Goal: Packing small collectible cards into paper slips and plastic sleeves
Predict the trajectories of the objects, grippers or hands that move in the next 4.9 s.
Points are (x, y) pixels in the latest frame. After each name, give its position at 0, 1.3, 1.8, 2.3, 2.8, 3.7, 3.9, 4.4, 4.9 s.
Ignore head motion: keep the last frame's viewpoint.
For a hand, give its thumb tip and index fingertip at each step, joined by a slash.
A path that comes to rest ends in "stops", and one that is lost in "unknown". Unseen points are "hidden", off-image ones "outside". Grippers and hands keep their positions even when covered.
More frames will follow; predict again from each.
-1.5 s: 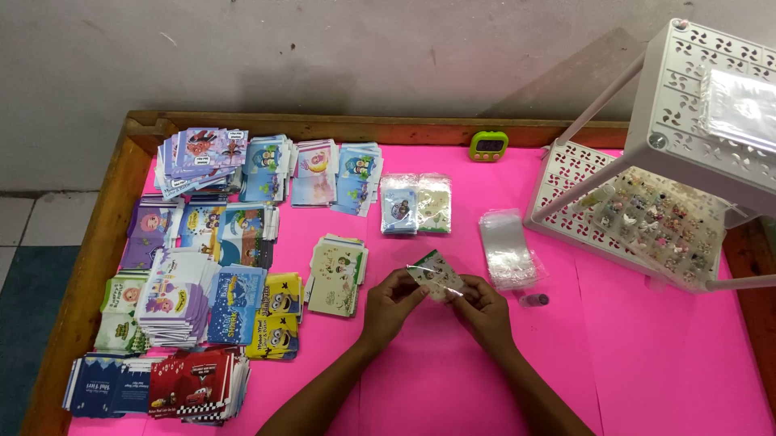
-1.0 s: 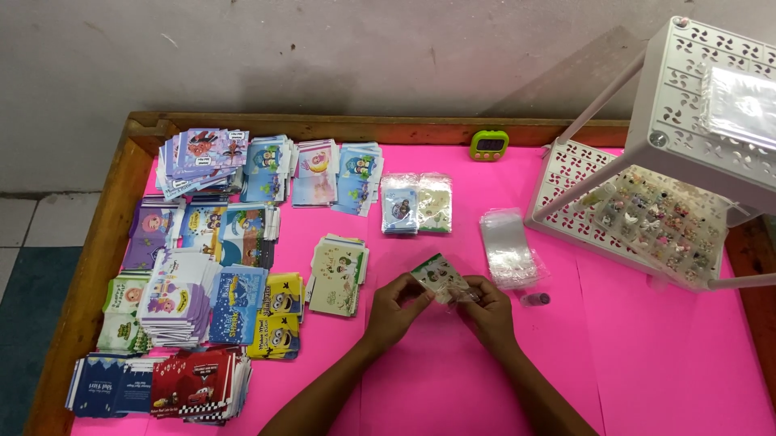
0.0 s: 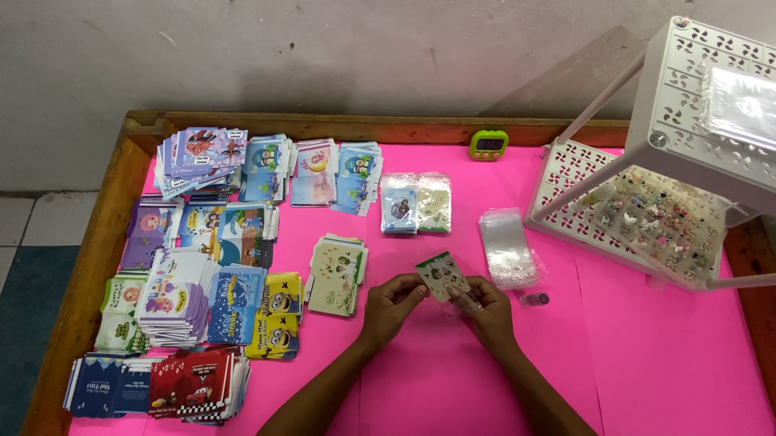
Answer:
cream cartoon card in clear plastic sleeve: (443, 277) (438, 281) (436, 282) (436, 285) (427, 267) (439, 283) stops
left hand: (425, 289)/(427, 281) (415, 282)/(415, 277) (413, 279)/(412, 274) (413, 279)/(416, 270) (429, 293)/(422, 286) (417, 283)/(421, 278) (415, 281)/(421, 279) (412, 282)/(417, 282) (404, 279)/(412, 288)

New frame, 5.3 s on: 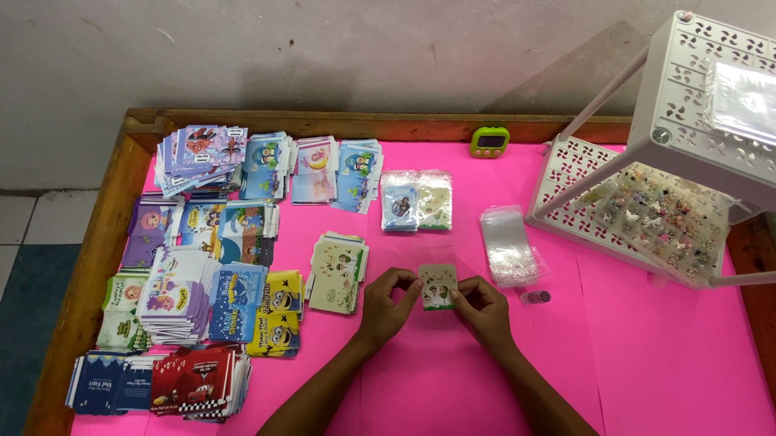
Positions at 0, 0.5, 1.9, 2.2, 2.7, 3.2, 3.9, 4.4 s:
left hand: (419, 280)/(419, 282) (428, 287)/(427, 288) (424, 292)/(428, 293) (429, 297)/(429, 297) (427, 292)/(426, 288) (426, 288)/(425, 286) stops
right hand: (451, 294)/(452, 293) (451, 294)/(450, 296) (482, 279)/(469, 268) (462, 282)/(455, 277) (454, 287)/(458, 276) (455, 285)/(459, 276) (458, 282)/(461, 274) (459, 282)/(467, 268)

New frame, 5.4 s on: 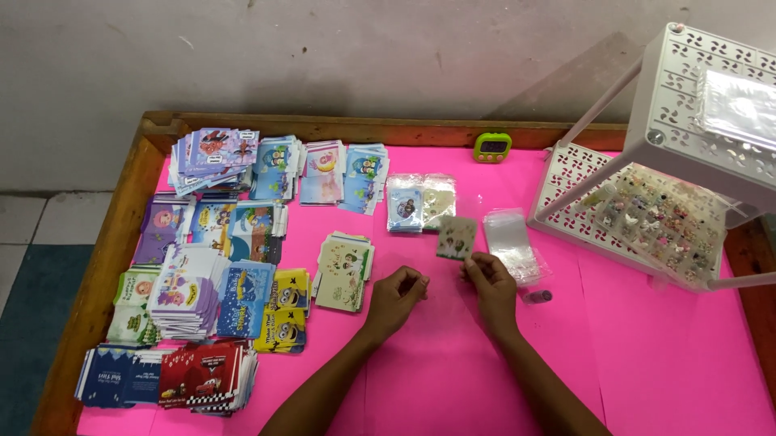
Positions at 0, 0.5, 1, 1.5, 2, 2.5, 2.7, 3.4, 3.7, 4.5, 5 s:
cream cartoon card in clear plastic sleeve: (456, 237) (438, 205) stops
unfolded cream paper slip with white back: (343, 274) (343, 274) (343, 274) (343, 274) (343, 274) (343, 274) (343, 274) (346, 268) (393, 270) (431, 288) (428, 280)
left hand: (425, 280)/(425, 286) (426, 282)/(428, 287) (426, 282)/(428, 287) (427, 281)/(428, 287) (427, 283)/(429, 287) (393, 265)/(388, 257) (374, 262)/(352, 245) (369, 265)/(361, 265) (401, 282)/(402, 276) (411, 275)/(408, 260) (432, 305)/(436, 282)
right hand: (469, 264)/(469, 259) (452, 227)/(457, 221) (439, 235)/(458, 219) (442, 231)/(446, 219) (443, 231)/(448, 217) (448, 294)/(457, 276) (447, 296)/(455, 277) (448, 302)/(452, 285) (450, 299)/(452, 285) (456, 288)/(458, 286) (520, 306)/(557, 300)

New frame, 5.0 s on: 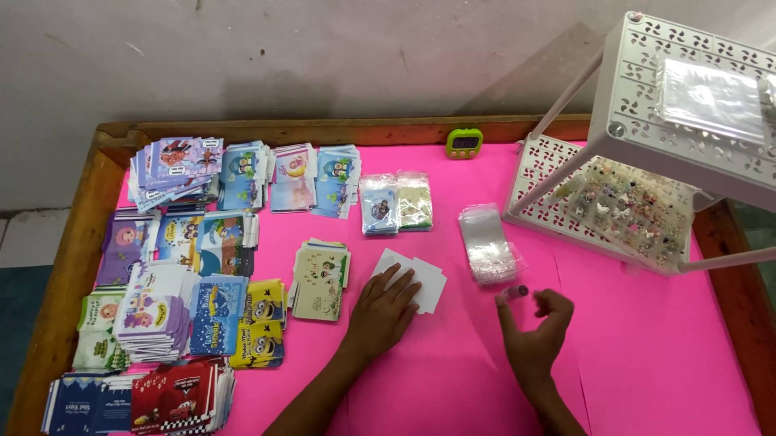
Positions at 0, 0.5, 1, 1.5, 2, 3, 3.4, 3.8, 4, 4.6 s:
small glue stick: (514, 293) (451, 307) (439, 323) (450, 296) (440, 286) (437, 328) (439, 331) (444, 287) (436, 279) (441, 287)
left hand: (415, 306)/(418, 283) (409, 307)/(419, 289) (410, 307)/(420, 288) (409, 308)/(420, 289) (410, 307)/(420, 292) (413, 308)/(411, 268) (414, 308)/(412, 273) (413, 310)/(420, 282) (413, 309)/(417, 278) (413, 309)/(413, 273)
right hand: (501, 301)/(537, 293) (447, 316)/(448, 294) (431, 325)/(436, 307) (445, 300)/(447, 283) (434, 286)/(438, 276) (431, 334)/(434, 317) (435, 338)/(436, 319) (438, 288)/(440, 273) (432, 280)/(435, 266) (437, 287)/(440, 276)

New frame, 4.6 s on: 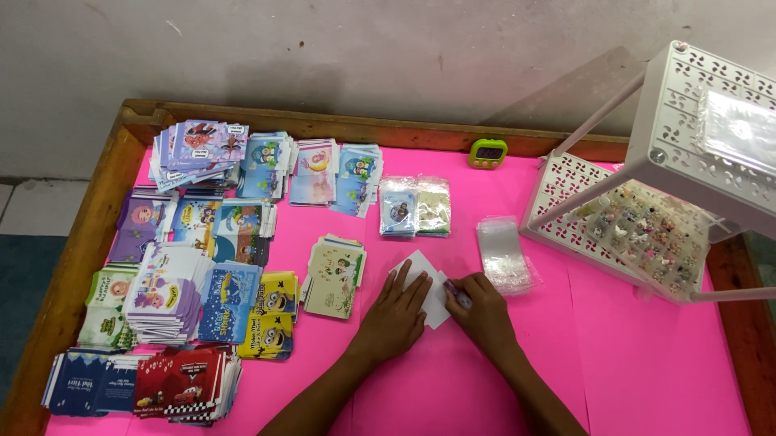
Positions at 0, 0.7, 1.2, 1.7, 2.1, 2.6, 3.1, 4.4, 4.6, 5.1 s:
small glue stick: (457, 294) (461, 317) (463, 302) (452, 285) (459, 295) (451, 331) (460, 316) (452, 327) stops
right hand: (449, 294)/(453, 283) (453, 322)/(459, 307) (449, 302)/(459, 294) (445, 291)/(449, 278) (450, 300)/(455, 284) (441, 335)/(444, 324) (449, 319)/(453, 311) (445, 330)/(450, 316) (438, 340)/(438, 327) (440, 337)/(442, 325)

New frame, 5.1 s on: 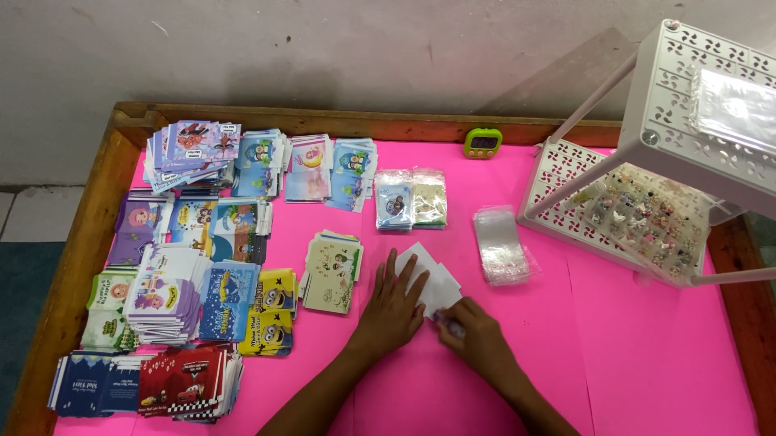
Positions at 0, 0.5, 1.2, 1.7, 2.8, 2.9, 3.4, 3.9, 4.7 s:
small glue stick: (450, 323) (450, 278) (464, 300) (459, 315) (449, 277) (448, 275) (449, 328) (443, 334) (458, 286)
left hand: (423, 306)/(423, 271) (432, 308)/(430, 277) (431, 306)/(431, 279) (429, 304)/(431, 283) (426, 303)/(434, 284) (426, 302)/(434, 283) (427, 305)/(425, 268) (427, 304)/(424, 269) (426, 302)/(430, 281)
right hand: (441, 330)/(442, 318) (438, 277)/(446, 273) (456, 304)/(461, 294) (451, 322)/(453, 305) (437, 276)/(446, 271) (435, 273)/(444, 268) (439, 330)/(442, 315) (434, 337)/(436, 324) (444, 285)/(453, 278)

